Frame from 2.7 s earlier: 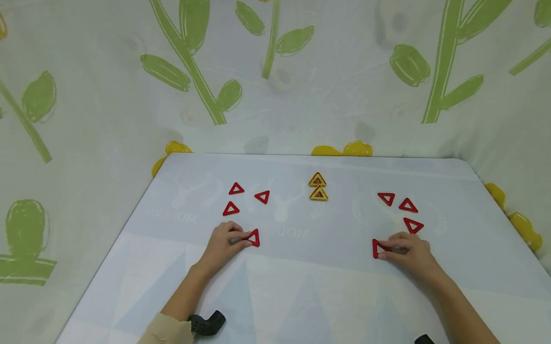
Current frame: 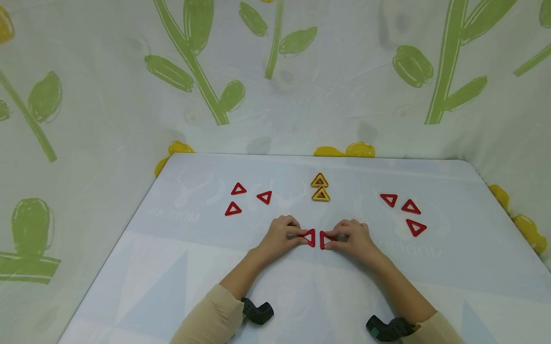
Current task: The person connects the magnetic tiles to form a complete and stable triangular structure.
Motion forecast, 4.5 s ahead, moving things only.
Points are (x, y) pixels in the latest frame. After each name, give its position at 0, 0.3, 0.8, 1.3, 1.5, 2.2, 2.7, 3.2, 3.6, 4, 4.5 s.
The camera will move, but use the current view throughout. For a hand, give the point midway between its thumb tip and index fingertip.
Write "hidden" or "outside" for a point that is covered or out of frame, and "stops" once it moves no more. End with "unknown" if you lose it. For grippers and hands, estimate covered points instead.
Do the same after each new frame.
red and yellow triangular magnetic tile: (416, 227) (416, 227) (416, 227) (416, 227) (416, 227) (416, 227) (416, 227) (416, 227) (416, 227) (415, 228) (406, 236)
right hand: (325, 241) (323, 240) (323, 239) (324, 239) (329, 239) (362, 240) (384, 240) (410, 235) (418, 234) (413, 232) (408, 239)

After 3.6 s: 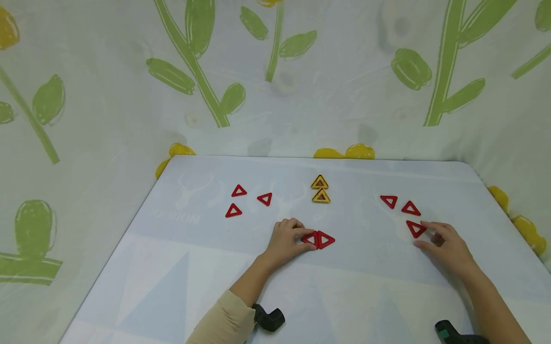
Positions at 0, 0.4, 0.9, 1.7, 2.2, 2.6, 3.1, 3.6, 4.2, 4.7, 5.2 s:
red and yellow triangular magnetic tile: (416, 228) (415, 229) (406, 237) (391, 243) (381, 244) (371, 245) (362, 246) (351, 246) (340, 246) (336, 245) (336, 247)
right hand: (418, 235) (414, 233) (408, 240) (393, 244) (383, 245) (374, 248) (365, 249) (353, 248) (341, 249) (338, 250) (345, 243)

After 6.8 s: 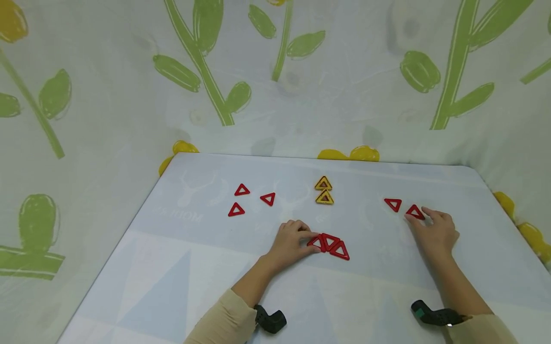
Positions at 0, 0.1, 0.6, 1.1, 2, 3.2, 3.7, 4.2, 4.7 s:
red and yellow triangular magnetic tile: (415, 212) (415, 212) (413, 213) (410, 221) (388, 228) (357, 233) (352, 232) (344, 234) (339, 238)
right hand: (417, 212) (416, 212) (413, 213) (409, 221) (385, 230) (357, 235) (351, 235) (344, 237) (340, 239)

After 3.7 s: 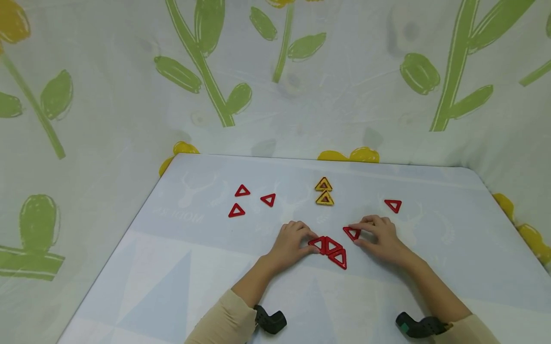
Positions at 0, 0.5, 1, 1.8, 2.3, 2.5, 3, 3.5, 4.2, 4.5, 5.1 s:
red and yellow triangular magnetic tile: (352, 233) (344, 235) (340, 239) (338, 237) (338, 236) (338, 237) (337, 235) (337, 236) (336, 238) stops
right hand: (351, 236) (344, 238) (340, 240) (343, 239) (342, 239) (342, 239) (341, 236) (342, 235) (338, 241) (337, 244) (335, 247)

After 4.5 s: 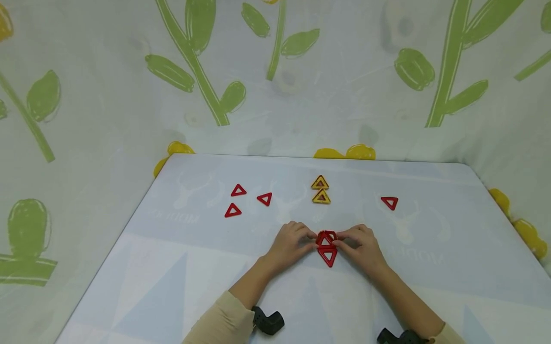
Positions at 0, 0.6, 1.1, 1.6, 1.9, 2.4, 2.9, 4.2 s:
red and yellow triangular magnetic tile: (328, 256) (327, 257) (324, 258) (327, 257) (327, 257) (329, 256) (334, 249) (332, 243)
right hand: (334, 242) (332, 246) (330, 247) (331, 244) (328, 247) (326, 255) (334, 249) (332, 245)

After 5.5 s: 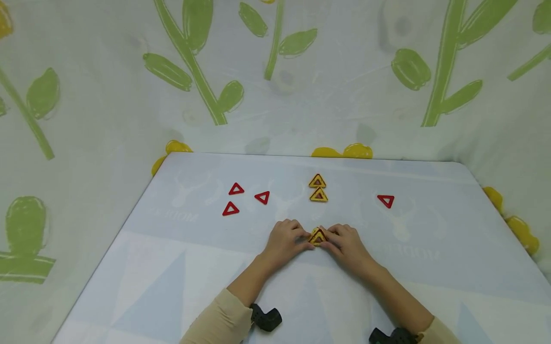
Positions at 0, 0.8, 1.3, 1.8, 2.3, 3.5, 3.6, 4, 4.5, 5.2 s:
red and yellow triangular magnetic tile: (317, 237) (317, 229) (318, 217) (319, 211) stops
red and yellow triangular magnetic tile: (321, 236) (321, 227) (322, 216) (322, 209) stops
red triangular magnetic tile: (263, 197) (263, 197) (263, 197) (263, 197) (263, 197) (263, 197) (263, 197) (264, 198) (268, 201) (272, 205)
left hand: (311, 244) (310, 234) (311, 222) (311, 215) (311, 213) (263, 198) (262, 198) (262, 199) (266, 201) (274, 205)
right hand: (320, 239) (320, 233) (321, 221) (322, 216) (324, 213) (375, 211) (380, 209) (388, 201) (386, 202) (385, 206)

